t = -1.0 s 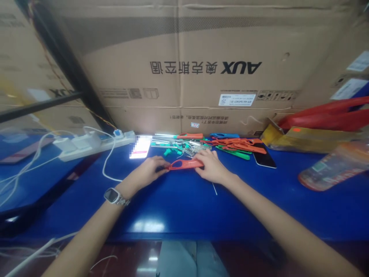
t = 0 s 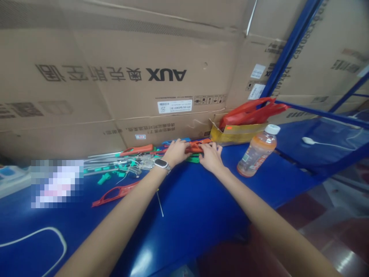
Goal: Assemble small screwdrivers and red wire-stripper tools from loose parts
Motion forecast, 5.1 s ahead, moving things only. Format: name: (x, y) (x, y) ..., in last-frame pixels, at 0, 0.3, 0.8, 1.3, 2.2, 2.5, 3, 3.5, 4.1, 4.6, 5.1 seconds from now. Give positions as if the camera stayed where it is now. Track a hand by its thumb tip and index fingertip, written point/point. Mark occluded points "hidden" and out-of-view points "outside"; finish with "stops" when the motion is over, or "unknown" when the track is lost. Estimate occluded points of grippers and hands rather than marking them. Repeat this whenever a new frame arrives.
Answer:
red plastic handle shell: (199, 145) (195, 145) (182, 148) (180, 146) (121, 173) (118, 166) (120, 167) (126, 162) (123, 165) (124, 167) (125, 167)
left hand: (190, 153)/(190, 150) (187, 150)/(188, 148) (174, 150)/(175, 148) (171, 148)/(174, 144) (112, 178)/(110, 173) (119, 175)/(118, 172) (121, 171)/(121, 171) (120, 174)/(118, 175) (123, 172)/(124, 170) stops
right hand: (201, 155)/(198, 147) (199, 151)/(194, 148) (190, 153)/(186, 147) (185, 148)/(180, 146) (127, 170)/(132, 168) (124, 172)/(133, 173) (124, 172)/(132, 175) (132, 168)/(138, 170) (131, 170)/(136, 172) stops

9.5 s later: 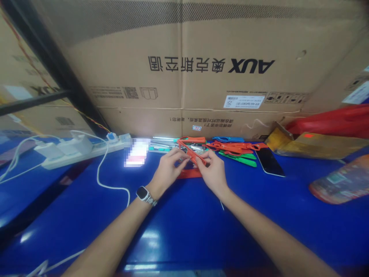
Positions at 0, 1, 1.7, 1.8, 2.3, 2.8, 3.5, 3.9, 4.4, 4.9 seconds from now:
left hand: (187, 159)/(189, 159) (187, 157)/(190, 159) (188, 158)/(187, 157) (188, 158)/(187, 157) (186, 157)/(187, 156) (189, 156)/(187, 153) (188, 156)/(189, 153) (186, 156)/(189, 155) (188, 157)/(191, 158) (179, 143)/(187, 140)
right hand: (196, 157)/(200, 161) (195, 158)/(198, 162) (193, 159)/(197, 162) (193, 159)/(197, 162) (194, 157)/(199, 161) (193, 156)/(197, 160) (195, 155)/(198, 159) (194, 157)/(196, 160) (196, 156)/(197, 160) (187, 158)/(187, 160)

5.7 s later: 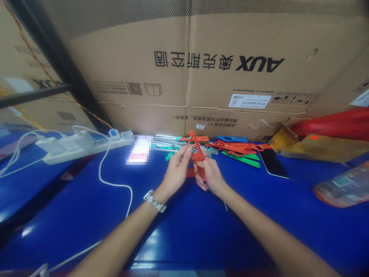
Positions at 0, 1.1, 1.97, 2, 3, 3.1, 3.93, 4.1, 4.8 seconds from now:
red plastic handle shell: (198, 152) (194, 152) (189, 152) (190, 152) (186, 158) (185, 156) (182, 151) (183, 152) (186, 154)
black and yellow screwdriver: hidden hidden (216, 182) (216, 181) (214, 146) (212, 149) (214, 156) (209, 156) (216, 162)
left hand: (195, 147)/(199, 144) (190, 147)/(195, 147) (184, 148)/(184, 153) (184, 149)/(183, 153) (183, 150)/(181, 153) (186, 150)/(176, 155) (182, 147)/(183, 149) (180, 147)/(182, 148) (185, 149)/(173, 152)
right hand: (196, 162)/(196, 171) (191, 159)/(191, 168) (210, 168)/(216, 166) (210, 170)/(217, 169) (207, 140)/(204, 149) (204, 144)/(203, 150) (205, 151)/(204, 154) (206, 151)/(203, 154) (210, 162)/(214, 166)

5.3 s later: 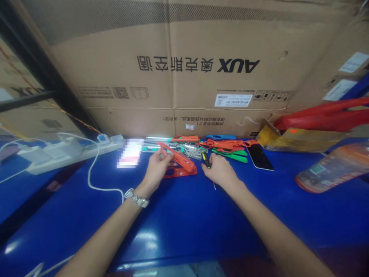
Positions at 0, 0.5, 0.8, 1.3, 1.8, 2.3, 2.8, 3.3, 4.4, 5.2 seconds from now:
red plastic handle shell: (180, 172) (180, 172) (180, 172) (180, 172) (180, 172) (180, 172) (173, 172) (181, 141) (173, 172) (174, 172)
red plastic handle shell: (179, 158) (176, 154) (180, 149) (180, 154) (177, 154) (174, 148) (174, 150) (172, 153) (179, 182) (179, 182)
black and yellow screwdriver: (208, 165) (204, 173) stops
left hand: (177, 152)/(167, 156) (174, 148)/(168, 154) (170, 156)/(165, 160) (171, 161)/(170, 161) (169, 160)/(172, 152) (166, 158)/(167, 149) (165, 159)/(166, 151) (164, 164)/(164, 154) (168, 161)/(166, 162) (166, 146)/(173, 144)
right hand: (204, 164)/(209, 161) (183, 162)/(178, 152) (187, 155)/(185, 147) (185, 156)/(183, 147) (186, 163)/(188, 163) (185, 164)/(186, 163) (183, 177)/(186, 170) (191, 146)/(188, 143) (182, 168)/(182, 167) (190, 153)/(188, 153)

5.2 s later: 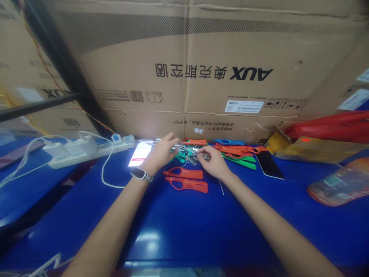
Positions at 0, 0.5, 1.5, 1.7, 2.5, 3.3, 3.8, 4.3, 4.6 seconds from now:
red plastic handle shell: (188, 185) (188, 185) (188, 185) (188, 185) (195, 181) (187, 188) (182, 188) (197, 183) (201, 182)
metal tube with wired mechanism: (186, 148) (182, 148) (179, 162) (179, 164) (166, 165) (165, 163) (168, 162) stops
left hand: (177, 148)/(183, 146) (177, 146)/(181, 143) (170, 162)/(174, 162) (168, 165)/(172, 164) (184, 183)/(185, 183) (179, 174)/(184, 177) (185, 175)/(188, 177) (185, 175)/(180, 185) (192, 184)/(196, 174)
right hand: (199, 156)/(197, 156) (193, 162)/(195, 154) (194, 169)/(194, 163) (192, 173)/(195, 172) (195, 171)/(198, 173) (192, 168)/(198, 171) (193, 168)/(196, 170) (193, 166)/(196, 168) (195, 165)/(198, 168)

